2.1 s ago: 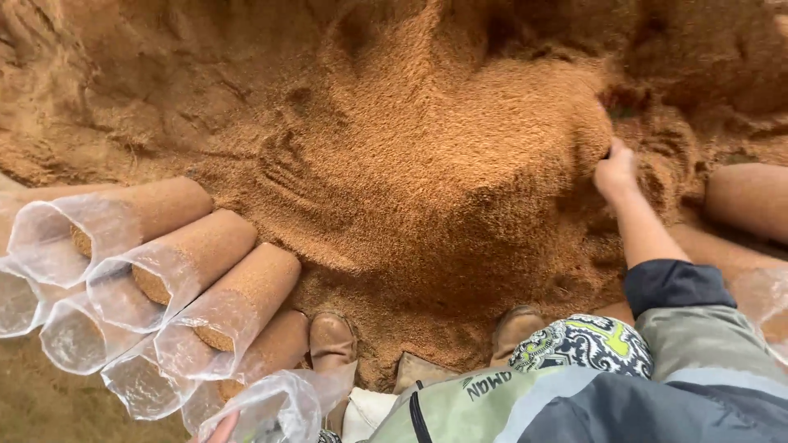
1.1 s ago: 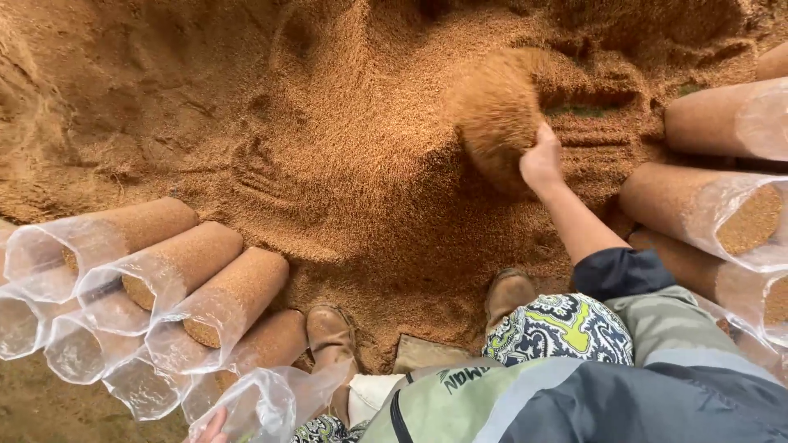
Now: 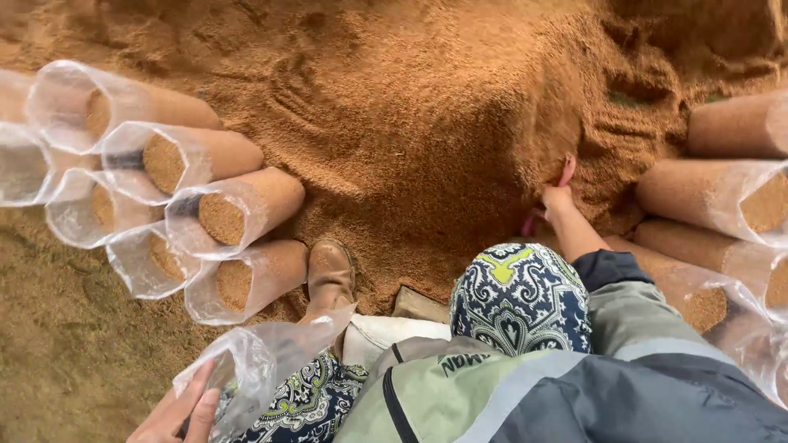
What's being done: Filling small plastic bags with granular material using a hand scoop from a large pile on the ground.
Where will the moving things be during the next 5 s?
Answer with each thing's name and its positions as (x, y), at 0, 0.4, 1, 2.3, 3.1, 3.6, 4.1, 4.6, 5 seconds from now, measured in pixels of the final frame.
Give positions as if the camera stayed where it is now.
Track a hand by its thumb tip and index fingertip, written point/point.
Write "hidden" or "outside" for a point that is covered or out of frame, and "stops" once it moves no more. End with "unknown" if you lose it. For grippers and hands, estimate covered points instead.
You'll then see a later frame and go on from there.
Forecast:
pink plastic hand scoop: (566, 172) (558, 87) (546, 93) (544, 173) (497, 148) (442, 193) (575, 136) (503, 132) (459, 160)
clear plastic bag: (252, 367) (255, 375) (255, 394) (408, 214) (414, 211) (397, 220) (412, 211) (417, 205) (397, 216)
left hand: (209, 390)/(209, 360) (210, 409)/(203, 378) outside/(220, 398) (406, 234)/(394, 207) (430, 235)/(417, 197) (439, 237)/(408, 195) (434, 232)/(408, 193) (436, 231)/(416, 195) (433, 225)/(408, 191)
right hand: (545, 201)/(554, 191) (545, 132)/(550, 111) (560, 131)/(574, 99) (568, 184)/(565, 184) (525, 172)/(520, 162) (483, 210)/(475, 201) (589, 158)/(592, 149) (526, 162)/(524, 150) (501, 186)/(494, 169)

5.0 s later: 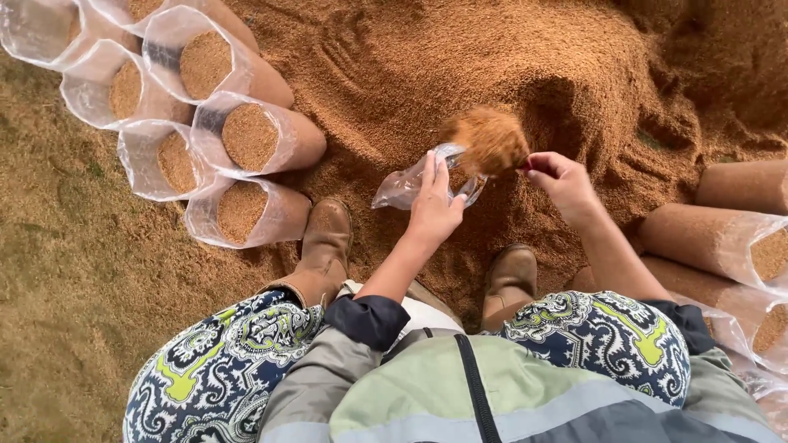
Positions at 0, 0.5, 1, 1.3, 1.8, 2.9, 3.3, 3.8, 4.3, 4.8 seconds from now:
pink plastic hand scoop: (495, 146) (569, 185) (532, 150) (521, 146) (506, 147) (502, 149) (610, 109) (531, 156) (494, 145) (590, 159)
clear plastic bag: (425, 182) (443, 175) (443, 178) (441, 180) (435, 179) (426, 182) (433, 181) (443, 179) (427, 183) (443, 183)
right hand: (530, 180)/(526, 163) (580, 195)/(586, 198) (538, 184)/(539, 175) (539, 180)/(539, 167) (530, 181)/(529, 167) (526, 181)/(524, 163) (611, 149)/(617, 132) (539, 180)/(540, 169) (522, 181)/(521, 159) (593, 187)/(594, 179)

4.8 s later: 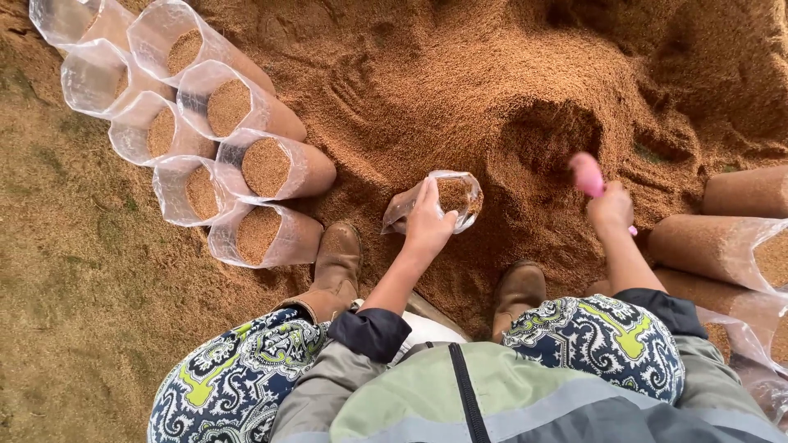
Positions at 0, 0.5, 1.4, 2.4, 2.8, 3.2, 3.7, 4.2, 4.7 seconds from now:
pink plastic hand scoop: (589, 176) (520, 176) (541, 197) (476, 175) (566, 158) (510, 179) (466, 181) (528, 178) (528, 178)
clear plastic bag: (441, 203) (442, 200) (444, 196) (432, 204) (445, 197) (445, 197) (430, 205) (440, 207) (421, 219)
left hand: (456, 218)/(433, 180) (458, 215)/(435, 176) (458, 207)/(431, 171) (457, 208)/(429, 174) (458, 211)/(431, 176) (460, 210)/(435, 173) (457, 210)/(430, 174) (425, 207)/(426, 179) (409, 224)/(409, 199)
right hand: (594, 203)/(595, 195) (536, 202)/(538, 190) (549, 217)/(549, 208) (510, 194)/(505, 183) (576, 188)/(575, 175) (527, 199)/(524, 190) (503, 198)/(496, 183) (553, 167)/(546, 156) (457, 187)/(453, 187)

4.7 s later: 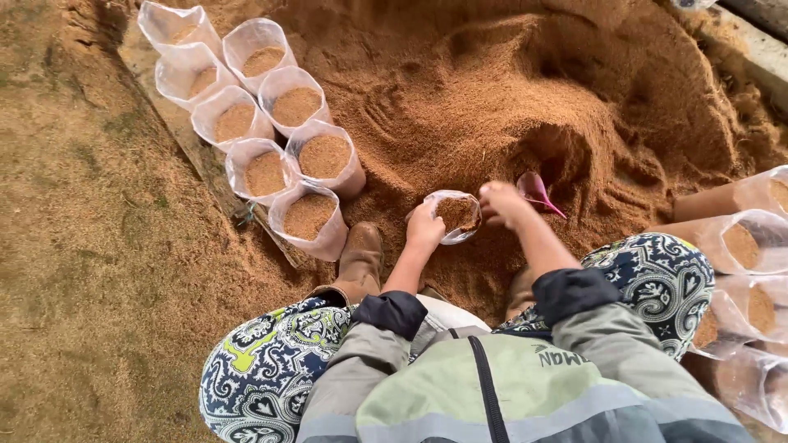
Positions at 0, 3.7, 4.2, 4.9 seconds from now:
clear plastic bag: (451, 217) (446, 253) stops
right hand: (480, 192)/(475, 194) (465, 242)/(463, 240) stops

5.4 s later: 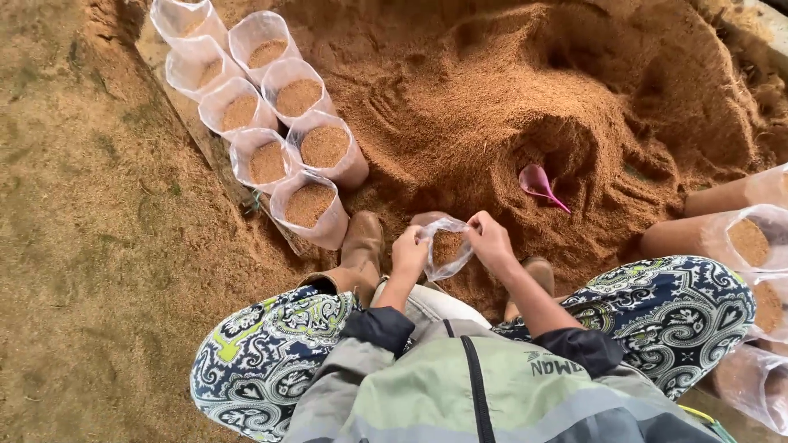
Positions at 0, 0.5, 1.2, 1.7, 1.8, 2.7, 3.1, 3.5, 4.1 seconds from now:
clear plastic bag: (443, 245) (441, 249) (437, 232) (444, 239) (442, 231) (444, 232) (440, 228) (442, 225) (433, 240)
left hand: (428, 239)/(426, 232) (425, 241)/(423, 230) (422, 234)/(416, 222) (424, 228)/(423, 223) (416, 214)/(417, 205) (421, 212)/(417, 202) (406, 210)/(405, 197) (414, 212)/(402, 189) (410, 235)/(402, 209)
right hand: (458, 238)/(462, 235) (460, 239)/(460, 238) (456, 230)/(463, 225) (465, 227)/(469, 227) (464, 221)/(468, 221) (462, 225)/(467, 220) (472, 219)/(474, 215) (468, 218)/(471, 213) (451, 240)/(447, 231)

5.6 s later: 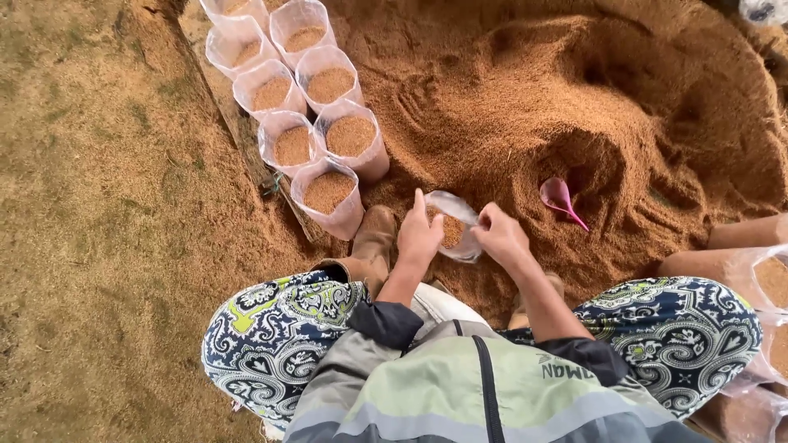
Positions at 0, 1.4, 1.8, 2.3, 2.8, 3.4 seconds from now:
clear plastic bag: (452, 228) (457, 230) (458, 226) (463, 215) (478, 200) (510, 183)
left hand: (438, 217)/(419, 190) (442, 228)/(440, 197) (445, 228)/(440, 212) (435, 233)/(435, 191) (446, 207)/(455, 172) (484, 173)/(499, 154)
right hand: (471, 233)/(478, 231) (484, 222)/(493, 225) (493, 213)/(504, 215) (508, 173)/(509, 168) (500, 163)/(509, 163) (631, 166)/(636, 163)

